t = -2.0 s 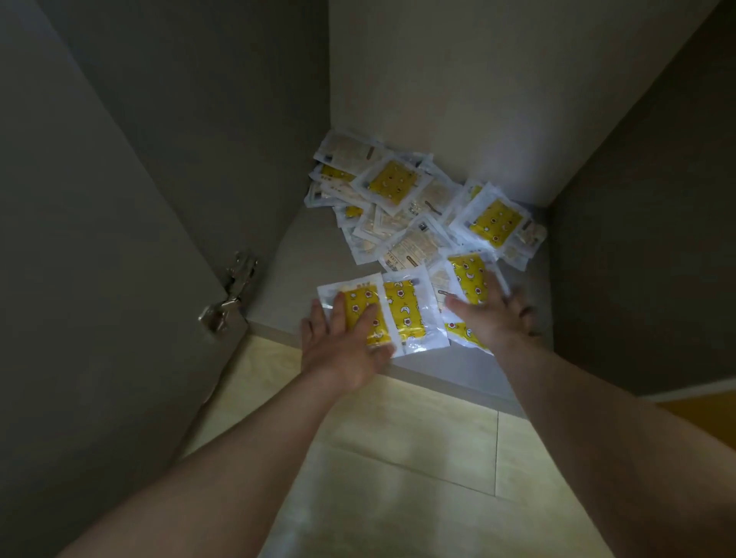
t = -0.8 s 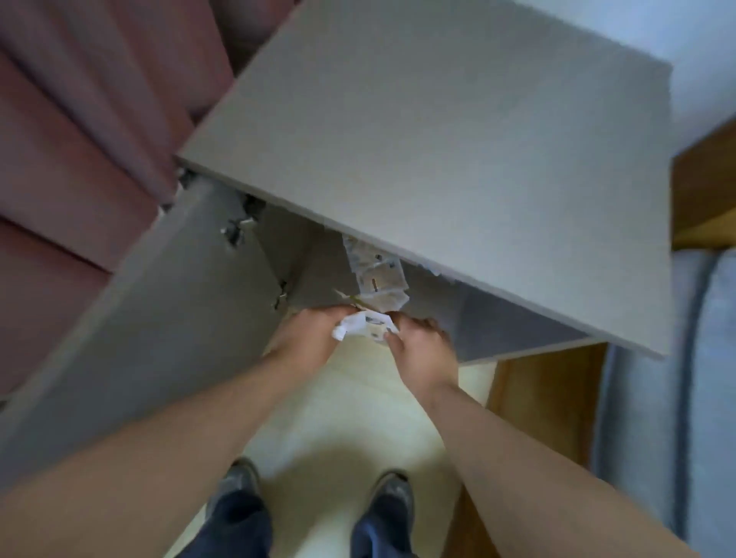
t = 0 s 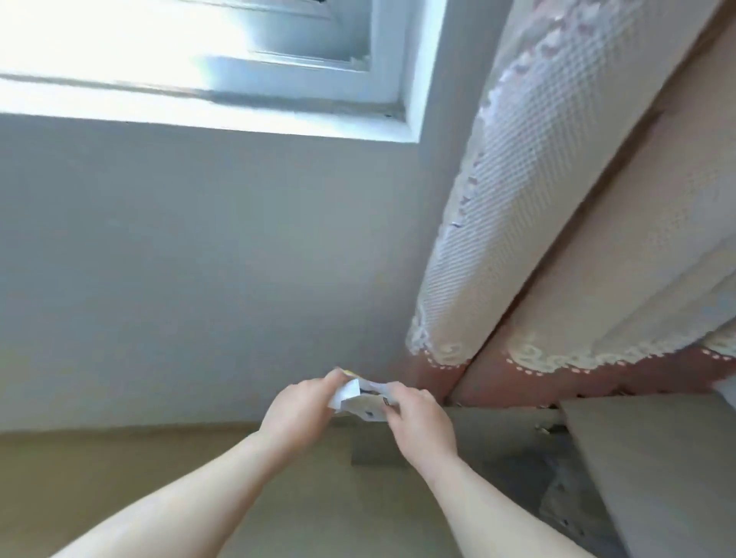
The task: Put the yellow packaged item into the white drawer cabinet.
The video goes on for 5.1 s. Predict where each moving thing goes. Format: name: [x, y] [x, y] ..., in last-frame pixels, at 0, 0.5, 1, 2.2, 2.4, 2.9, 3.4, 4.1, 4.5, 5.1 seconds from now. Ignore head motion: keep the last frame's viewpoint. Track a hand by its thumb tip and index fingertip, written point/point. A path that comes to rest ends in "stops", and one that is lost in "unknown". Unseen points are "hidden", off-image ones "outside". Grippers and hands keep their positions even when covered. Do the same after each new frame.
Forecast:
bunch of yellow and white packets: [363, 398] outside outside hidden hidden hidden hidden hidden hidden hidden
left hand: [320, 395]/[334, 376] outside outside unknown
right hand: [372, 397]/[366, 382] outside outside unknown

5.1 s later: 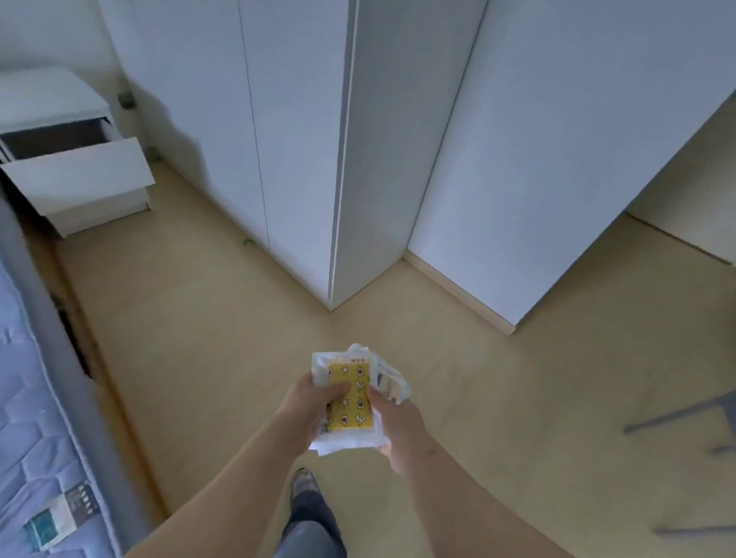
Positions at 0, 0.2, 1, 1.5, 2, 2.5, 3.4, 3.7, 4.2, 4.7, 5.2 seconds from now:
bunch of yellow and white packets: [352, 398] [303, 295] [130, 151] [64, 109] [58, 109] [79, 138] [75, 150] [75, 147] [78, 147] [80, 146] [70, 141]
left hand: [351, 389]/[345, 382] [303, 287]/[298, 284] [125, 143]/[121, 145] [59, 100]/[59, 106] [51, 100]/[53, 103] [73, 135]/[78, 138] [67, 146]/[67, 149] [69, 144]/[65, 148] [70, 144]/[70, 147] [70, 147]/[69, 150] [69, 148]/[62, 147]
right hand: [361, 392]/[362, 390] [315, 293]/[314, 297] [135, 146]/[132, 150] [69, 103]/[70, 109] [79, 108]/[77, 108] [87, 138]/[85, 135] [85, 145]/[90, 147] [81, 141]/[81, 145] [87, 142]/[85, 145] [91, 138]/[90, 139] [75, 136]/[74, 130]

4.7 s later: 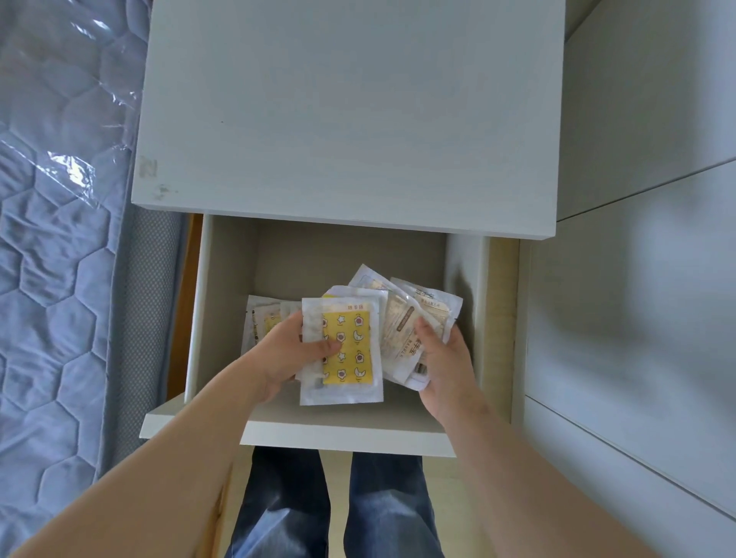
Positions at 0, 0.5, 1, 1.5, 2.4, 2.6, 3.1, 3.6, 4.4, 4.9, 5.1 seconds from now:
bunch of yellow and white packets: [370, 341] [358, 315] [401, 325] [376, 333] [398, 335] [405, 333] [387, 340] [369, 343] [379, 338] [383, 343] [375, 346]
left hand: [344, 343]/[342, 321] [345, 312]/[336, 288] [408, 335]/[411, 330] [362, 324]/[362, 318] [403, 347]/[396, 320] [404, 343]/[387, 314] [376, 345]/[374, 287] [357, 341]/[351, 309] [357, 332]/[365, 338] [378, 357]/[378, 301] [369, 351]/[375, 302]
right hand: [412, 317]/[410, 302] [378, 319]/[386, 309] [359, 366]/[354, 346] [408, 333]/[398, 312] [406, 342]/[415, 316] [407, 349]/[406, 323] [397, 350]/[403, 292] [385, 351]/[385, 303] [396, 352]/[401, 300] [395, 356]/[400, 303] [385, 361]/[392, 310]

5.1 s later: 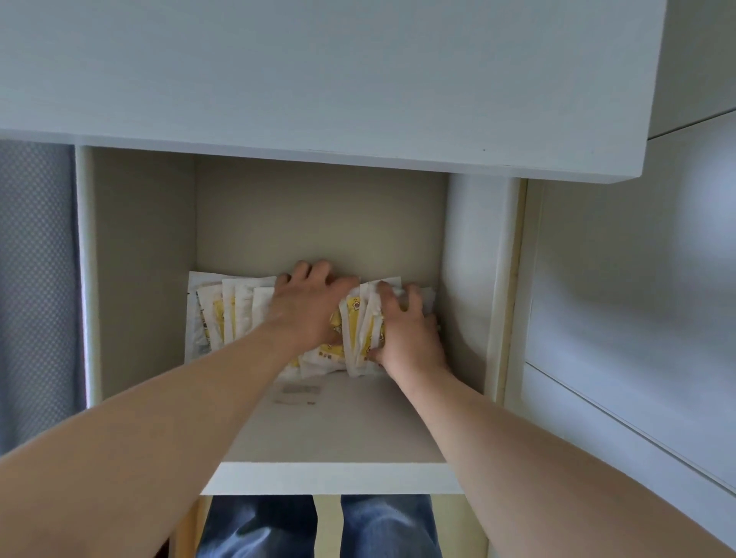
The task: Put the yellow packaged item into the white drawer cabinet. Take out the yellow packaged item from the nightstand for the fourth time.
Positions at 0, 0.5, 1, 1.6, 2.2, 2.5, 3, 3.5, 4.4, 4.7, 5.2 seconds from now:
bunch of yellow and white packets: [359, 326] [360, 326] [352, 331] [374, 352] [374, 352] hidden hidden hidden hidden hidden hidden
left hand: [351, 333]/[357, 270] [358, 355]/[350, 275] [331, 359]/[339, 275] [316, 390]/[355, 329] outside outside outside outside outside outside outside
right hand: [370, 343]/[379, 280] [363, 340]/[379, 273] [366, 349]/[364, 281] [385, 435]/[453, 364] outside outside outside outside outside outside outside

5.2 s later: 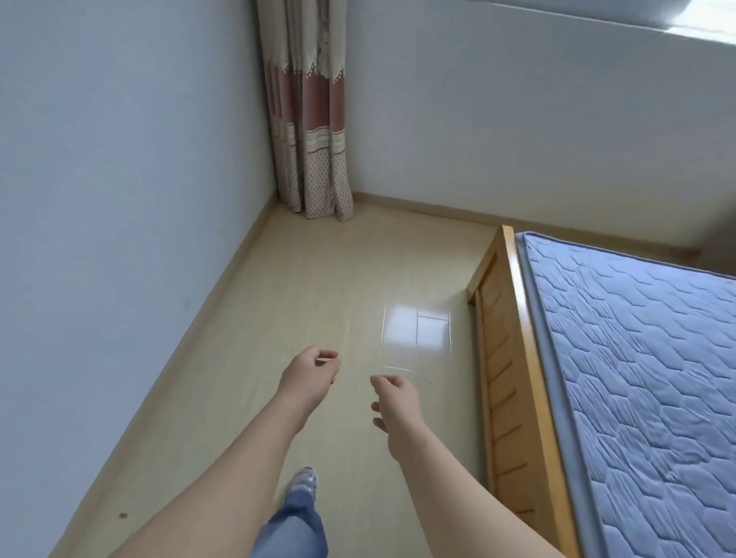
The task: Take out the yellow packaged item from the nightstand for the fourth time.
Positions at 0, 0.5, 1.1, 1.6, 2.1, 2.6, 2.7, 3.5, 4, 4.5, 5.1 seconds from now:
left hand: [336, 358]/[340, 355] [412, 203]/[414, 205] [472, 134]/[475, 133] [535, 121]/[538, 121] [628, 123]/[632, 124] [711, 136]/[714, 137] [722, 140]/[724, 142] outside outside outside outside
right hand: [372, 378]/[371, 380] [431, 218]/[430, 221] [490, 142]/[489, 141] [538, 130]/[538, 127] [628, 130]/[628, 127] [712, 139]/[713, 136] [722, 144]/[724, 140] outside outside outside outside

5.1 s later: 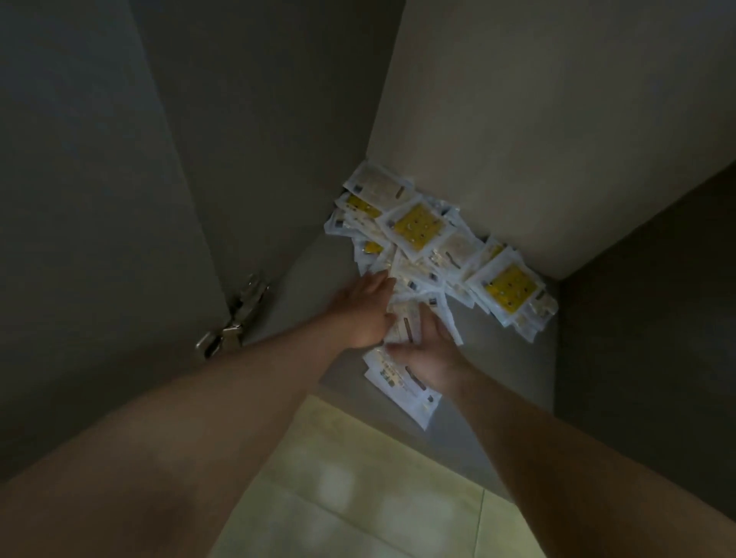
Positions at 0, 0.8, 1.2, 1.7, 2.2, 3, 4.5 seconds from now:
bunch of yellow and white packets: [409, 349] [394, 359] [412, 383] [414, 379] [425, 393] [418, 405] hidden
left hand: [395, 310]/[390, 272] [363, 398]/[380, 337] [382, 411]/[405, 325] [395, 431]/[425, 350] [393, 443]/[421, 369] [379, 422]/[400, 405] unknown
right hand: [380, 342]/[417, 299] [401, 432]/[425, 354] [404, 382]/[421, 340] [457, 302]/[484, 280] [436, 404]/[464, 351] [429, 451]/[440, 387] unknown

